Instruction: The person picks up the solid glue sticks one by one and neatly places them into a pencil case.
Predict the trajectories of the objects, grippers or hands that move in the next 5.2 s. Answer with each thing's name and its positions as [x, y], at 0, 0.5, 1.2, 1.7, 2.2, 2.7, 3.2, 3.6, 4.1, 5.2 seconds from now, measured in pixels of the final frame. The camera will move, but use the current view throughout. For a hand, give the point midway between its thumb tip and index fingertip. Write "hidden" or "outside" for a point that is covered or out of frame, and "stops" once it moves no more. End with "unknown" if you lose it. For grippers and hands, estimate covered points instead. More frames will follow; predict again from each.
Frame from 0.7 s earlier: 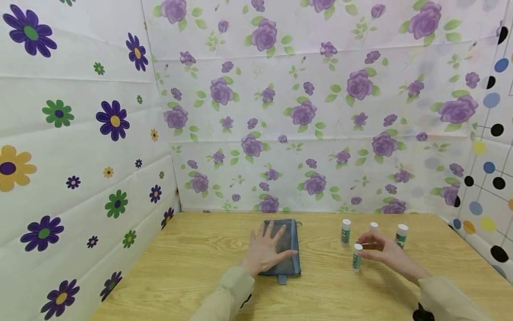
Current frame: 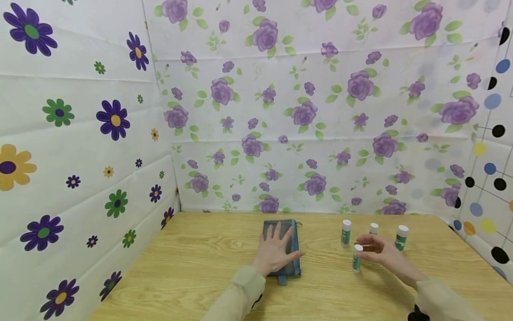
green and white glue stick: [358, 258] [358, 258] [358, 257] [357, 257] [357, 257] [354, 256] [346, 253] [339, 250] [332, 246] [317, 242]
left hand: [293, 236] [294, 237] [294, 238] [291, 241] [290, 241] [288, 239] [286, 237] [283, 237] [281, 238] [278, 238]
right hand: [353, 243] [351, 244] [348, 248] [348, 251] [348, 253] [346, 251] [339, 246] [332, 244] [325, 239] [310, 234]

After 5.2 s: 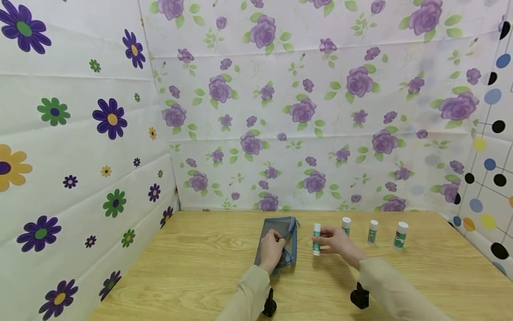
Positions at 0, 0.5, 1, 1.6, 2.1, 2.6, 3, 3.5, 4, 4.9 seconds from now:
green and white glue stick: [317, 240] [312, 238] [307, 238] [299, 240] [297, 240] [294, 242] [294, 244] [293, 246] [286, 242] [286, 242]
right hand: [310, 232] [305, 232] [301, 232] [294, 233] [293, 234] [290, 236] [290, 238] [290, 239] [292, 238] [294, 231]

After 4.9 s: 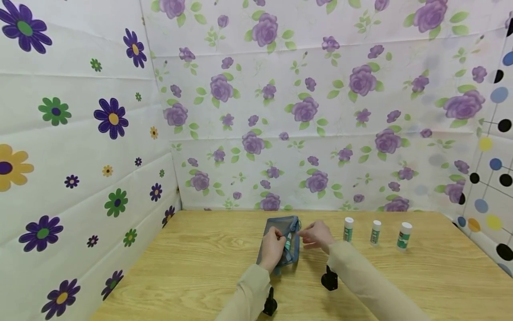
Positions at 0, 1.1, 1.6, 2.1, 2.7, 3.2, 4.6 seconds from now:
right hand: [296, 231] [303, 228] [311, 225] [323, 223] [338, 215] [340, 212] [342, 219]

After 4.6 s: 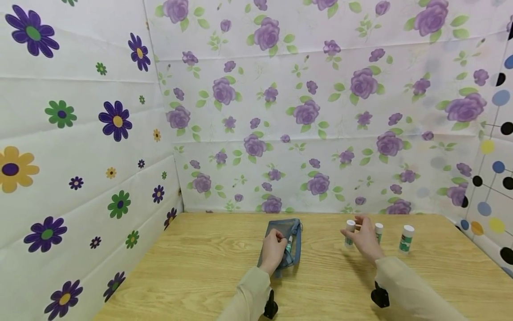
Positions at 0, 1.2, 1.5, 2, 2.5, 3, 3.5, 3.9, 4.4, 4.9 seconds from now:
green and white glue stick: [350, 233] [350, 233] [349, 233] [350, 233] [345, 233] [343, 232] [339, 230] [334, 230] [329, 231] [326, 233]
right hand: [344, 221] [345, 227] [346, 228] [346, 228] [341, 227] [339, 226] [334, 224] [330, 223] [326, 223] [322, 225]

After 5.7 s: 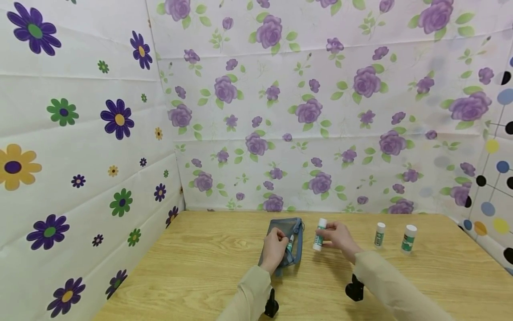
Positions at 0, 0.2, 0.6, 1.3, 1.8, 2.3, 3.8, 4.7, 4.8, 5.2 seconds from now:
green and white glue stick: [320, 235] [317, 235] [314, 235] [307, 237] [304, 238] [299, 242] [293, 244] stops
right hand: [316, 226] [314, 226] [310, 227] [304, 228] [300, 231] [296, 233] [299, 236] [314, 233] [316, 233] [326, 233]

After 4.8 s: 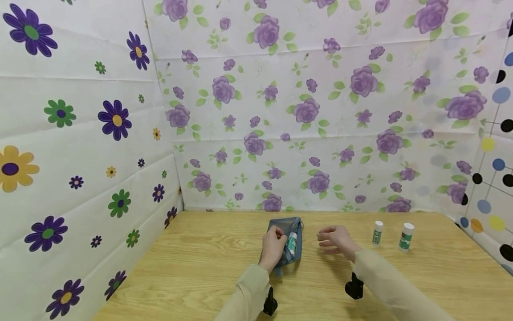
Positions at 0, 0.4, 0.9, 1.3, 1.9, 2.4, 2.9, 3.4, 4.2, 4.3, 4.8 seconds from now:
right hand: [314, 232] [325, 232] [336, 234] [341, 235] [350, 238] [362, 239] [372, 237] [377, 231] [376, 228] stops

